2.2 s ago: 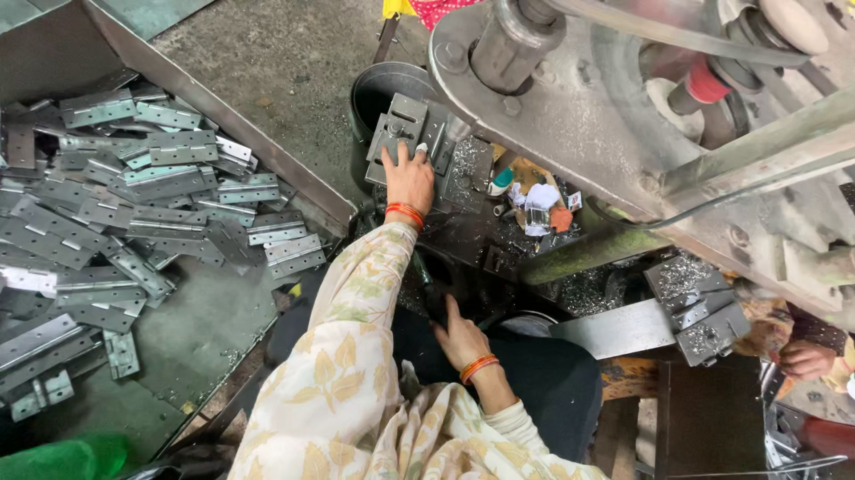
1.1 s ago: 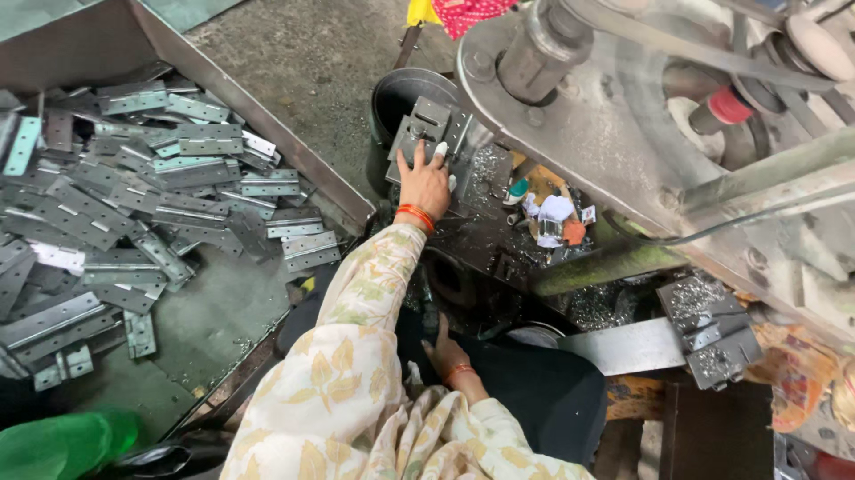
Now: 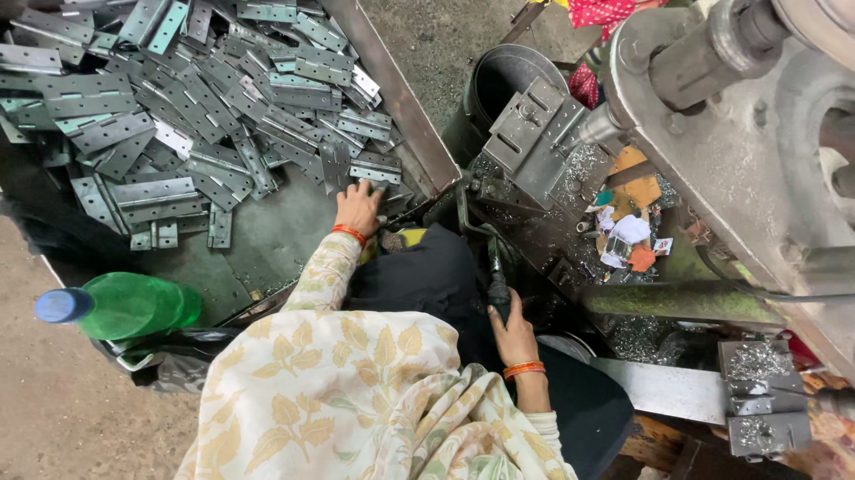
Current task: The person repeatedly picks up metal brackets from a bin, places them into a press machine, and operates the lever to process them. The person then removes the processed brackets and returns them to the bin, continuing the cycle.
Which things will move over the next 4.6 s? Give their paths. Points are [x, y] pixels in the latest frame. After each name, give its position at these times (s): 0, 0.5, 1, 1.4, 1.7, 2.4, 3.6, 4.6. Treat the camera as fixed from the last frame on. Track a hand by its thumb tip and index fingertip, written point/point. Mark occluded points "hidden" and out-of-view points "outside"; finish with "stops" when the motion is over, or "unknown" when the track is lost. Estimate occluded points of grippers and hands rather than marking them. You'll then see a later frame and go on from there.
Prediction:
steel hinge with holes: [391, 203] [343, 209] [532, 169] [540, 171] [553, 157] [551, 147] [554, 145] [560, 137]
machine lever with black grip: [498, 291] [493, 290] [494, 289] [494, 288] [494, 288] [479, 300] stops
left hand: [377, 217]/[380, 189] [340, 220]/[328, 194] [509, 184]/[511, 151] [518, 199]/[510, 180] [529, 168]/[524, 159] [530, 174]/[529, 163] [528, 177]/[527, 166] [539, 172]/[529, 159]
right hand: [491, 308]/[509, 288] [484, 308]/[505, 287] [485, 311]/[509, 289] [485, 311]/[509, 288] [484, 313]/[510, 289] [469, 320]/[498, 298] stops

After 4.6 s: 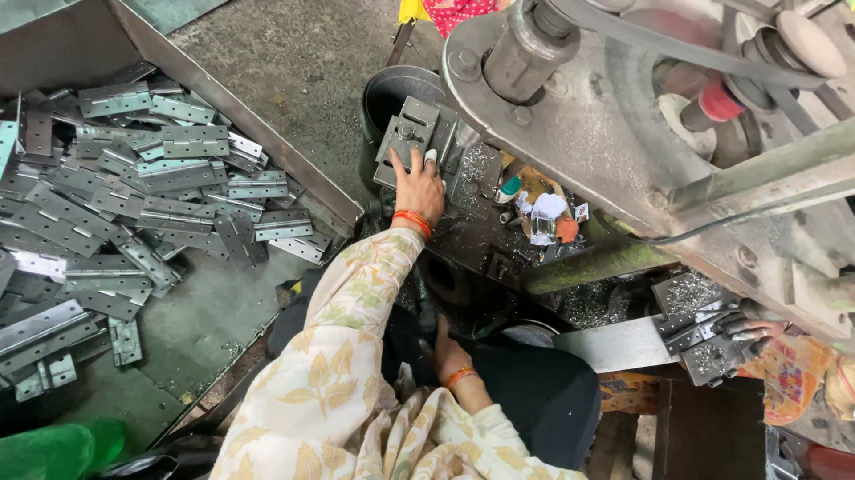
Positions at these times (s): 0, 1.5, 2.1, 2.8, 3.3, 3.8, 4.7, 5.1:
steel hinge with holes: [448, 147] [441, 156] [447, 152] [439, 192] [456, 209] [441, 183] [444, 176] [440, 171]
machine lever with black grip: [427, 320] [430, 304] [435, 303] [436, 306] [435, 296] [435, 296] [424, 321] [425, 320]
left hand: [441, 183]/[430, 173] [417, 217]/[413, 209] [438, 169]/[431, 169] [428, 211]/[425, 204] [441, 193]/[435, 183] [430, 206]/[423, 187] [427, 197]/[424, 190] [430, 193]/[424, 189]
right hand: [422, 341]/[444, 312] [427, 331]/[448, 303] [433, 333]/[456, 303] [433, 331]/[455, 303] [467, 233]/[483, 213] [441, 229]/[441, 201] [419, 344]/[442, 314] [420, 339]/[442, 308]

